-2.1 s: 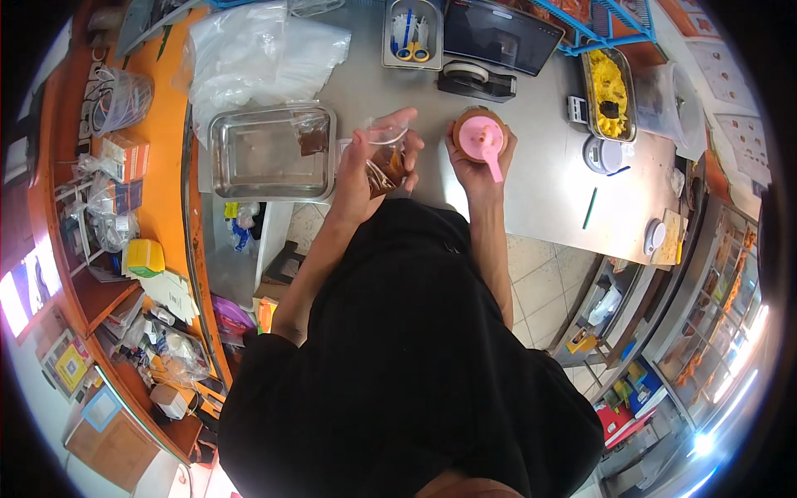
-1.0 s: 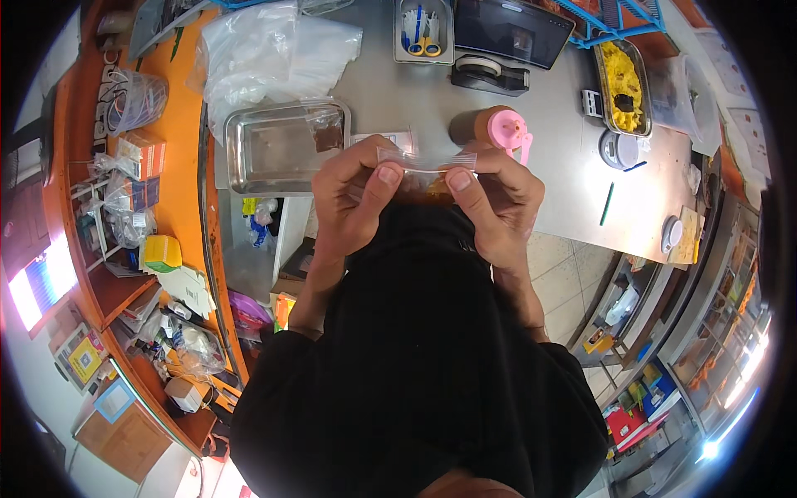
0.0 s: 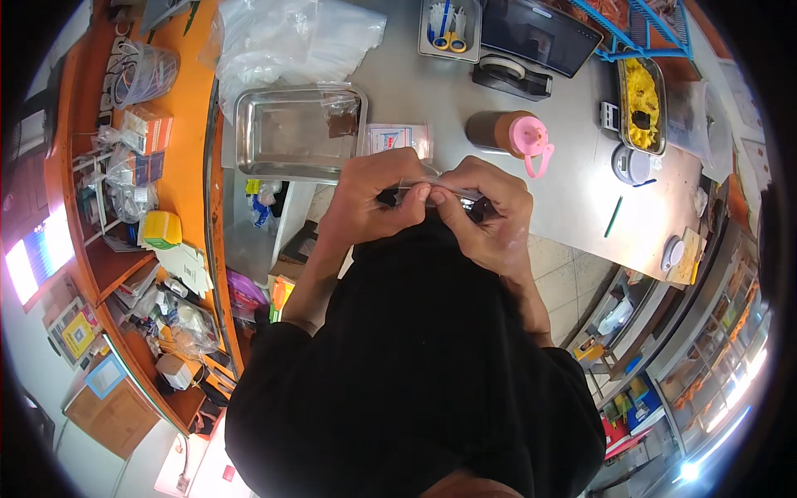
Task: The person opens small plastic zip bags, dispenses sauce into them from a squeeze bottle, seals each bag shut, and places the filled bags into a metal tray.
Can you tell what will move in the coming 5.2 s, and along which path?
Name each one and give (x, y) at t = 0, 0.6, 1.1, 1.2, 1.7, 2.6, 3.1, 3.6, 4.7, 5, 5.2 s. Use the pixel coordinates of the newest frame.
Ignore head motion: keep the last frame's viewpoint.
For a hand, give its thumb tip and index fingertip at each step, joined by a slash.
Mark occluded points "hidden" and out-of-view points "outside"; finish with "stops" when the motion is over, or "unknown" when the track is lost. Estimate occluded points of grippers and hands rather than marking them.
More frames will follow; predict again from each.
small clear zip bag: (430, 194) (337, 133) (339, 125) (340, 126) (339, 120) stops
small clear zip bag: hidden (419, 171) (425, 171) (426, 173) (426, 163) (423, 175) (452, 152) (439, 158) (441, 179) (433, 174) (433, 154)
left hand: (423, 186)/(421, 185) (312, 125)/(325, 129) (331, 112)/(325, 108) (329, 114)/(325, 111) (329, 113)/(320, 110) (431, 160)/(417, 137) (440, 167)/(432, 166) (430, 169)/(422, 174) (444, 203)/(459, 158) (444, 202)/(452, 154) (434, 192)/(435, 144)
right hand: (435, 196)/(434, 179) (431, 150)/(432, 153) (436, 167)/(443, 165) (439, 165)/(446, 165) (431, 166)/(433, 155) (446, 183)/(447, 181) (443, 176)/(448, 178) (439, 176)/(439, 179) (450, 185)/(460, 151) (464, 189)/(465, 171) (521, 154)/(478, 142)

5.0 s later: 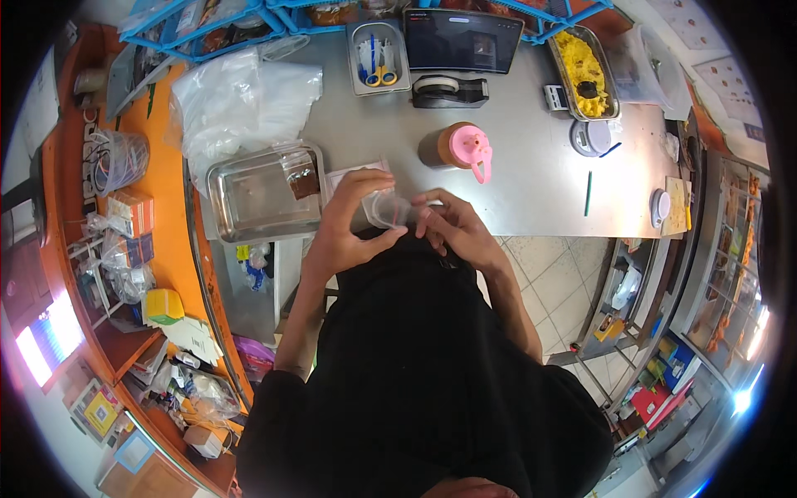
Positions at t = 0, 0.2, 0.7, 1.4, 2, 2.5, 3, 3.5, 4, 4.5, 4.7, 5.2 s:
sauce squeeze bottle with pink cap: (458, 146) (458, 146) (453, 149) (493, 130) (504, 127) (506, 126) (502, 131) (459, 151) (450, 147) stops
small clear zip bag: (389, 209) (382, 191) (385, 208) (413, 205) (415, 203) (415, 203) (413, 202) (373, 188) (344, 184) (394, 197) (396, 209) (386, 215)
left hand: (403, 232)/(396, 187) (391, 226)/(378, 182) (399, 222)/(390, 181) (432, 221)/(423, 171) (429, 223)/(426, 176) (430, 220)/(425, 176) (429, 219)/(426, 172) (370, 182)/(384, 134) (349, 176)/(354, 170) (370, 195)/(374, 187) (367, 196)/(373, 201) (368, 204)/(368, 213)
right hand: (423, 215)/(421, 198) (477, 165)/(434, 165) (480, 134)/(451, 130) (508, 124)/(494, 107) (512, 124)/(508, 108) (515, 125)/(512, 109) (516, 126)/(508, 114) (487, 134)/(456, 128) (436, 187)/(417, 194) (419, 190)/(421, 192) (419, 195)/(425, 200) (405, 207)/(404, 197)

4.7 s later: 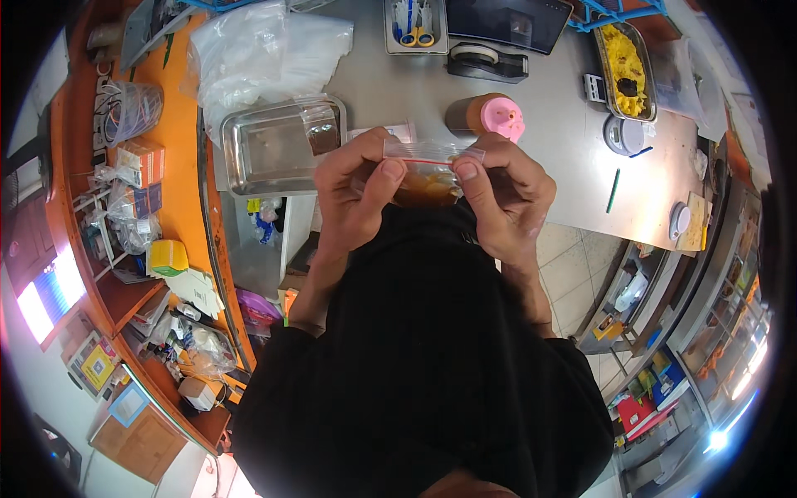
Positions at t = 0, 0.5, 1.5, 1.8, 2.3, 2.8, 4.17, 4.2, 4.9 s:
small clear zip bag: (428, 174) (417, 179) (362, 192) (320, 152) (322, 134) (326, 134) (320, 115) stops
pack of small zip bags: (380, 136) (380, 136) (380, 136) (380, 136) (380, 136) (380, 136) (401, 131) (401, 130) (411, 124)
left hand: (397, 156)/(402, 163) (397, 166)/(396, 175) (334, 182)/(344, 182) (299, 148)/(312, 151) (310, 121)/(310, 122) (313, 123)/(304, 120) (408, 159)/(404, 143) (407, 158)/(403, 143) (401, 139)/(407, 126)
right hand: (454, 162)/(460, 169) (437, 173)/(437, 163) (394, 178)/(391, 182) (504, 151)/(489, 137) (540, 68)/(546, 44) (541, 69)/(538, 41) (541, 78)/(554, 68) (541, 76)/(554, 65) (540, 60)/(547, 42)

